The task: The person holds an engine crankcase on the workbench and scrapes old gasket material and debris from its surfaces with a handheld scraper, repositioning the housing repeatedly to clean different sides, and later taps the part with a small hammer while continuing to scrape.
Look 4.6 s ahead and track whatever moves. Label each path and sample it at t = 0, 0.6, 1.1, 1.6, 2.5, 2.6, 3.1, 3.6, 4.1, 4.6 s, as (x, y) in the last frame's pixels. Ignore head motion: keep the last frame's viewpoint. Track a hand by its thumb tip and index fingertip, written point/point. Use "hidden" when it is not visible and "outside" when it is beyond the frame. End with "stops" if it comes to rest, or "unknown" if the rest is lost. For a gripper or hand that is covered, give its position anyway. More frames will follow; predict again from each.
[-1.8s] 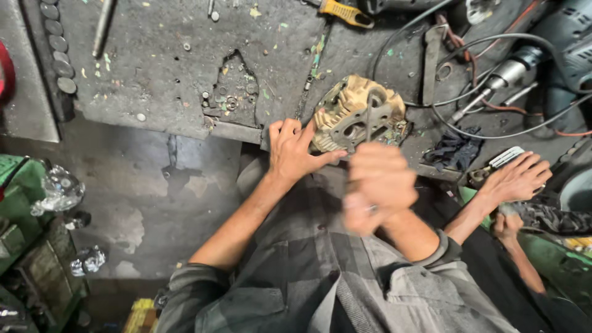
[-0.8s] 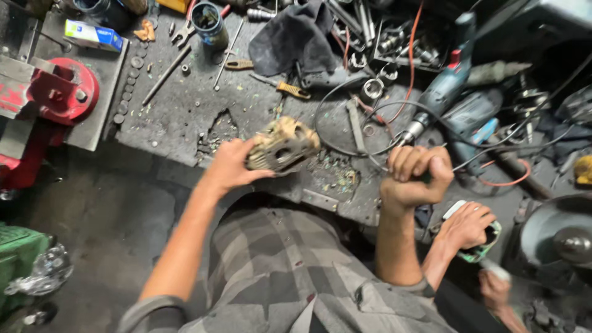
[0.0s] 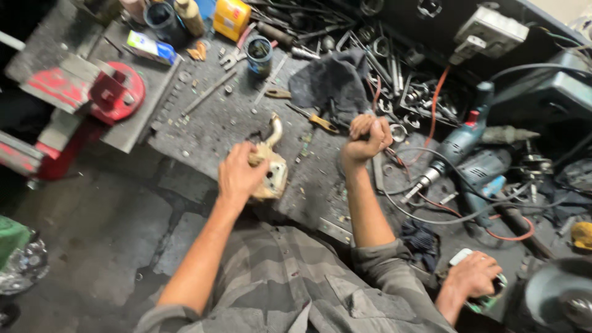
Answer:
beige engine crankcase with curved pipe: (268, 170) (256, 171) (261, 174) (259, 174) (241, 172) (236, 168) (239, 170) (253, 173) (263, 179) (251, 175)
long green-handled screwdriver (scraper): (368, 134) (318, 123) (315, 131) stops
left hand: (268, 160)/(255, 148) (245, 201)/(251, 161) (256, 198)/(261, 159) (255, 181)/(241, 149) (222, 161)/(219, 145) (217, 155)/(215, 143) (224, 153)/(219, 136) (235, 169)/(251, 149) (272, 164)/(273, 146) (253, 157)/(245, 138)
right hand: (379, 119)/(367, 132) (316, 137)/(323, 129) (299, 180)/(302, 169) (312, 189)/(317, 179) (295, 196)/(290, 190) (295, 194)/(290, 190) (287, 185)/(284, 183) (278, 162)/(276, 157) (289, 175)/(294, 167) (257, 182)/(257, 183)

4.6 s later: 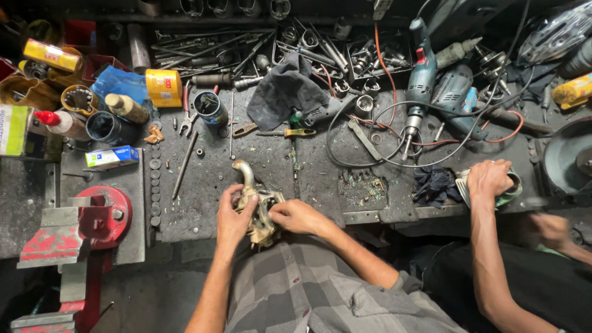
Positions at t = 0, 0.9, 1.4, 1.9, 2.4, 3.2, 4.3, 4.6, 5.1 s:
beige engine crankcase with curved pipe: (263, 213) (238, 205) (248, 200) (249, 200) (238, 202) (245, 202) (244, 195) stops
dark grey cloth: (285, 94) (285, 94) (280, 92) (456, 109) (289, 174) (163, 155) (163, 168) stops
left hand: (255, 197)/(238, 184) (229, 202)/(218, 188) (245, 199)/(232, 185) (241, 198)/(230, 184) (269, 184)/(267, 161) (192, 178)/(173, 167) (240, 205)/(248, 194) stops
right hand: (271, 215)/(271, 215) (259, 203)/(255, 205) (297, 93)/(300, 79) (472, 95)/(520, 75) (291, 183)/(297, 155) (263, 230)/(251, 219) (262, 219)/(251, 194) (259, 215)/(256, 201) (257, 214)/(258, 206)

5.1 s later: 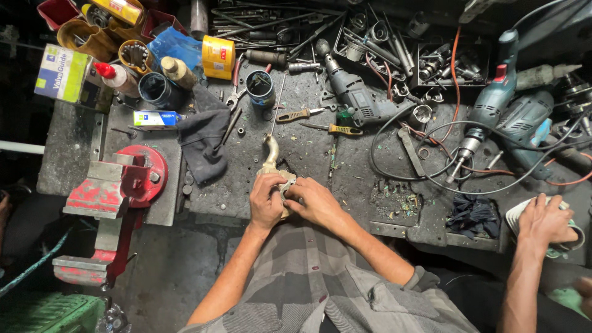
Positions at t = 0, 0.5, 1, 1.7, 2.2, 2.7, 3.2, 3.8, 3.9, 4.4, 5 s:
left hand: (273, 188)/(281, 180) (273, 189)/(282, 183) (274, 190)/(282, 184) (274, 191)/(283, 186) (272, 193)/(280, 187) (270, 192)/(278, 186) (268, 192)/(276, 185) (267, 192)/(273, 184) (266, 193)/(272, 184) (262, 191)/(270, 183) (267, 190)/(272, 183)
right hand: (287, 204)/(289, 197) (286, 203)/(289, 194) (292, 204)/(291, 194) (284, 207)/(285, 197) (282, 202)/(283, 196) (276, 204)/(281, 194) (277, 201)/(281, 193) (271, 202)/(275, 189) (270, 203)/(274, 191) (274, 199)/(274, 192) (270, 205)/(275, 193)

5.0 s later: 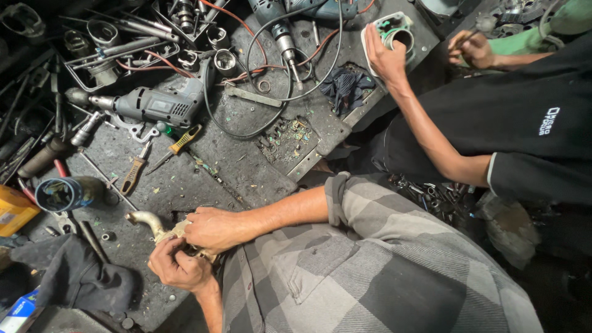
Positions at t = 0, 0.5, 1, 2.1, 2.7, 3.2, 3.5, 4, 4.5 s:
beige engine crankcase with curved pipe: (179, 235) (180, 236) (192, 237) (188, 239) (186, 239) stops
left hand: (182, 252)/(179, 241) (180, 252)/(177, 241) (181, 249)/(182, 241) (193, 245)/(196, 238) (190, 245)/(195, 238) (187, 244)/(193, 236) (186, 245)/(191, 236) (183, 243)/(187, 236) (183, 243)/(187, 234)
right hand: (205, 252)/(198, 239) (206, 252)/(195, 236) (202, 184)/(213, 178) (265, 18)/(286, 11) (253, 12)/(290, 16) (253, 64)/(247, 50) (212, 135)/(202, 132) (191, 127)/(179, 118) (173, 133)/(158, 109)

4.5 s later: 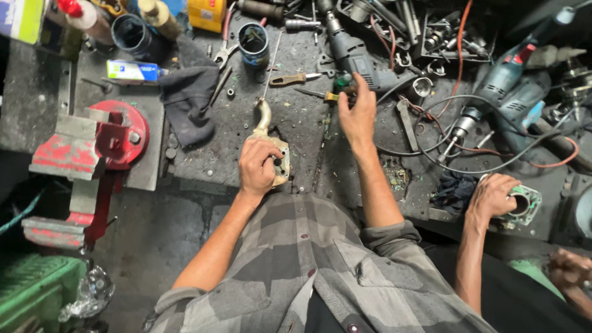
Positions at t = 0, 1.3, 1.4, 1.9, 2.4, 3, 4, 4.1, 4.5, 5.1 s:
flat metal bar (small hammer): (408, 125) (401, 128) (388, 134) (308, 168) (313, 161) (304, 164) (306, 162) (324, 165) (312, 164) (312, 163)
left hand: (267, 157)/(277, 155) (269, 159)/(277, 159) (266, 158)/(274, 156) (264, 151)/(268, 147) (269, 151)/(270, 148) (269, 153)/(271, 150) (272, 153)/(273, 151) stops
right hand: (341, 91)/(356, 69) (412, 115)/(409, 109) (404, 133)/(390, 119) (308, 174)/(307, 167) (312, 171)/(314, 159) (306, 175)/(309, 162) (308, 170)/(311, 161) (318, 169)/(320, 158) (312, 172)/(314, 158) (313, 171)/(313, 164)

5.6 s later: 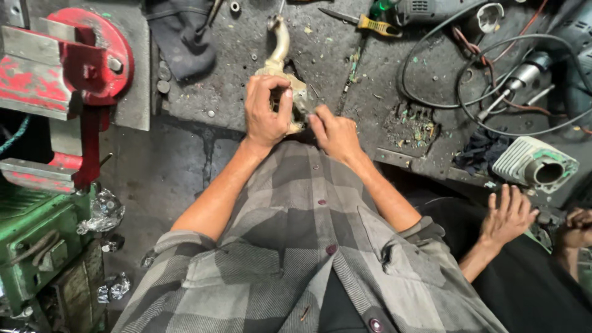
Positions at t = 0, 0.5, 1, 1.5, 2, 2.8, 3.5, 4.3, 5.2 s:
flat metal bar (small hammer): (303, 109) (340, 109) (308, 110) (335, 103) (354, 94) (310, 106) (312, 113) (321, 108) (337, 105)
right hand: (316, 121)/(322, 119) (339, 118)/(335, 115) (317, 121)/(323, 123) (334, 112)/(332, 106) (350, 102)/(350, 95) (317, 121)/(319, 105) (320, 129)/(318, 107) (325, 119)/(327, 98) (337, 117)/(340, 92)

